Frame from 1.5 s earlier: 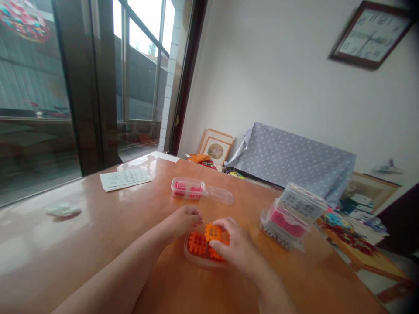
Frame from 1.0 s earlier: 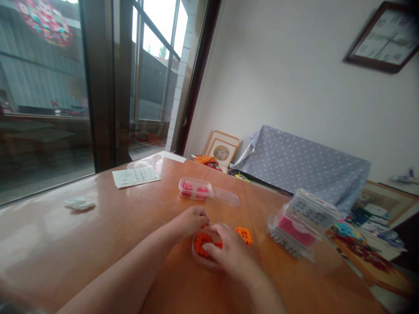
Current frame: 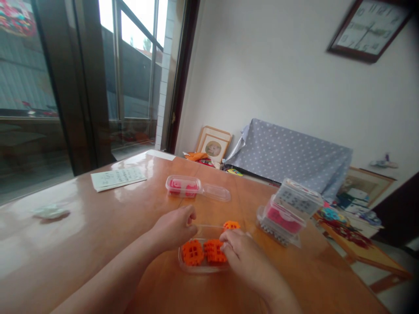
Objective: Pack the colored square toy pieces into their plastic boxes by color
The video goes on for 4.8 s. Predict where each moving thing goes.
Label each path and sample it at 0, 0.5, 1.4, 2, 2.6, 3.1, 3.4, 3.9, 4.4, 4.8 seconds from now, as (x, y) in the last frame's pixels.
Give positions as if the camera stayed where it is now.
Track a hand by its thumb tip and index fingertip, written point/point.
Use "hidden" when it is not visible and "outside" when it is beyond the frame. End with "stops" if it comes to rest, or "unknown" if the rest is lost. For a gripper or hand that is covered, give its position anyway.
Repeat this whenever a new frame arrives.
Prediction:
clear plastic tub for orange pieces: (205, 250) (204, 249) (202, 244) (198, 246) (203, 240) stops
orange square toy piece: (231, 226) (231, 226) (231, 226) (231, 226) (231, 226) (231, 226) (231, 226) (233, 227) (229, 227) (215, 240)
left hand: (191, 227)/(193, 222) (186, 229)/(190, 228) (187, 221)/(191, 222) (187, 223)/(192, 224) (187, 222)/(192, 223) (187, 220)/(194, 220) stops
right hand: (228, 245)/(222, 249) (224, 246)/(218, 249) (211, 239)/(203, 238) (205, 239)/(200, 241) (194, 240)/(193, 249) (219, 223)/(214, 231) (246, 227)/(240, 215) (238, 236)/(233, 219) (231, 237)/(229, 222) (224, 248)/(221, 236)

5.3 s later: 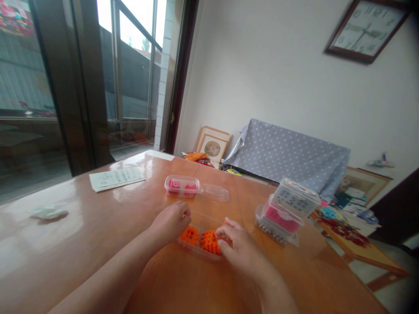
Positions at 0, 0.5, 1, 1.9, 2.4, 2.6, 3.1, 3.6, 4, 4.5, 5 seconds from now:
orange square toy piece: hidden (230, 228) (232, 226) (188, 234) stops
orange square toy piece: hidden hidden hidden hidden (229, 229) (229, 229) (231, 229) (227, 226) (216, 236) (212, 241) (212, 241)
left hand: (185, 218)/(187, 219) (185, 218)/(187, 219) (185, 218)/(188, 219) (183, 218)/(188, 219) (188, 226)/(195, 225) (188, 229)/(195, 226) (186, 229)/(194, 225) (189, 224)/(194, 220) stops
right hand: (223, 242)/(217, 239) (239, 233)/(234, 215) (237, 228)/(238, 216) (199, 233)/(198, 225) (239, 227)/(237, 217) (236, 233)/(234, 218) (232, 236)/(230, 222) (228, 233)/(229, 216) (219, 246)/(217, 227) (239, 233)/(234, 219) unknown

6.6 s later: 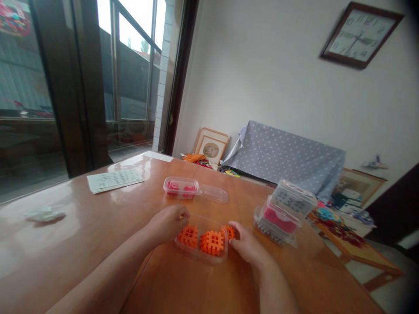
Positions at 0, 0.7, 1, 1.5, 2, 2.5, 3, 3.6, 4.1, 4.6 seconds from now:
clear plastic lid: (213, 194) (213, 194) (213, 194) (213, 194) (213, 194) (213, 194) (213, 194) (213, 194) (213, 193) (221, 200)
orange square toy piece: (230, 232) (222, 234) (215, 238) (212, 241) stops
orange square toy piece: hidden hidden hidden (229, 233) (233, 233) (215, 225) (188, 233) stops
right hand: (231, 240)/(228, 224) (224, 244)/(220, 226) (222, 249)/(216, 231) (238, 237)/(232, 222) (231, 240)/(229, 233) (216, 232)/(215, 221) (194, 235)/(193, 224) (222, 209)/(220, 206) (219, 204)/(216, 201) (224, 209)/(223, 210)

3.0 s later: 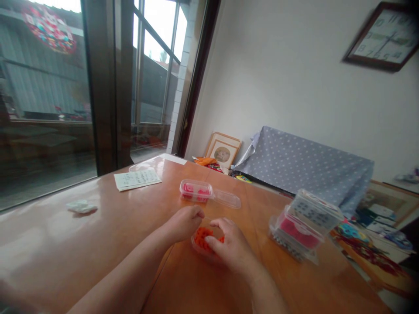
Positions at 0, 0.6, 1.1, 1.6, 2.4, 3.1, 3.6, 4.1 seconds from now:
clear plastic lid: (227, 199) (227, 199) (226, 197) (235, 205) (238, 212) (225, 233) (219, 237) (220, 238)
left hand: (197, 220)/(203, 221) (197, 221)/(200, 221) (197, 220)/(200, 220) (199, 220)/(202, 220) (209, 200)/(209, 201) (213, 207)/(207, 216) (208, 212)/(201, 221) (200, 220)/(202, 216)
right hand: (211, 238)/(210, 227) (236, 214)/(233, 211) (232, 210)/(230, 206) (238, 215)/(237, 216) (264, 214)/(261, 219) (249, 231)/(246, 227) (243, 230)/(241, 226) (241, 232)/(238, 228)

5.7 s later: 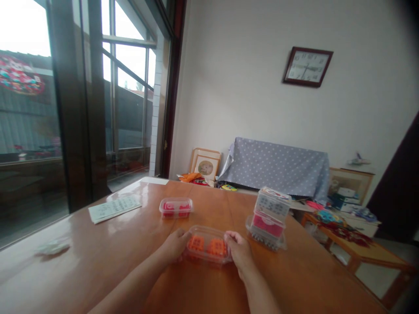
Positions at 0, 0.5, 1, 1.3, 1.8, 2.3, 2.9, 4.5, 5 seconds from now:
clear plastic tub for orange pieces: (208, 247) (213, 232) (216, 220) (217, 214) (219, 213) (214, 210) stops
clear plastic lid: (208, 240) (213, 225) (216, 215) (217, 210) (219, 209) (214, 205) stops
left hand: (191, 233)/(188, 243) (201, 224)/(197, 232) unknown
right hand: (226, 234)/(224, 235) (242, 229)/(233, 231) (238, 225)/(231, 227) (238, 224)/(230, 227) (239, 225)/(230, 228) (238, 224)/(229, 229) (237, 225)/(229, 230) (245, 224)/(239, 226) (291, 229)/(290, 227)

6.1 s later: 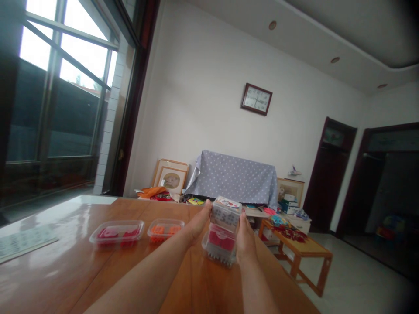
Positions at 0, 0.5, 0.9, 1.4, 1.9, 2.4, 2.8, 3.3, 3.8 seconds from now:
labeled clear box of gray pieces: (226, 214) (186, 236) (145, 278) (142, 286) (142, 286) (146, 284) stops
left hand: (209, 203)/(222, 205) (161, 233)/(175, 226) (120, 275)/(133, 275) (118, 270)/(123, 284) (121, 273)/(124, 271) (125, 291)/(140, 269) (124, 291)/(140, 270) (126, 291)/(141, 270) (122, 297)/(141, 269)

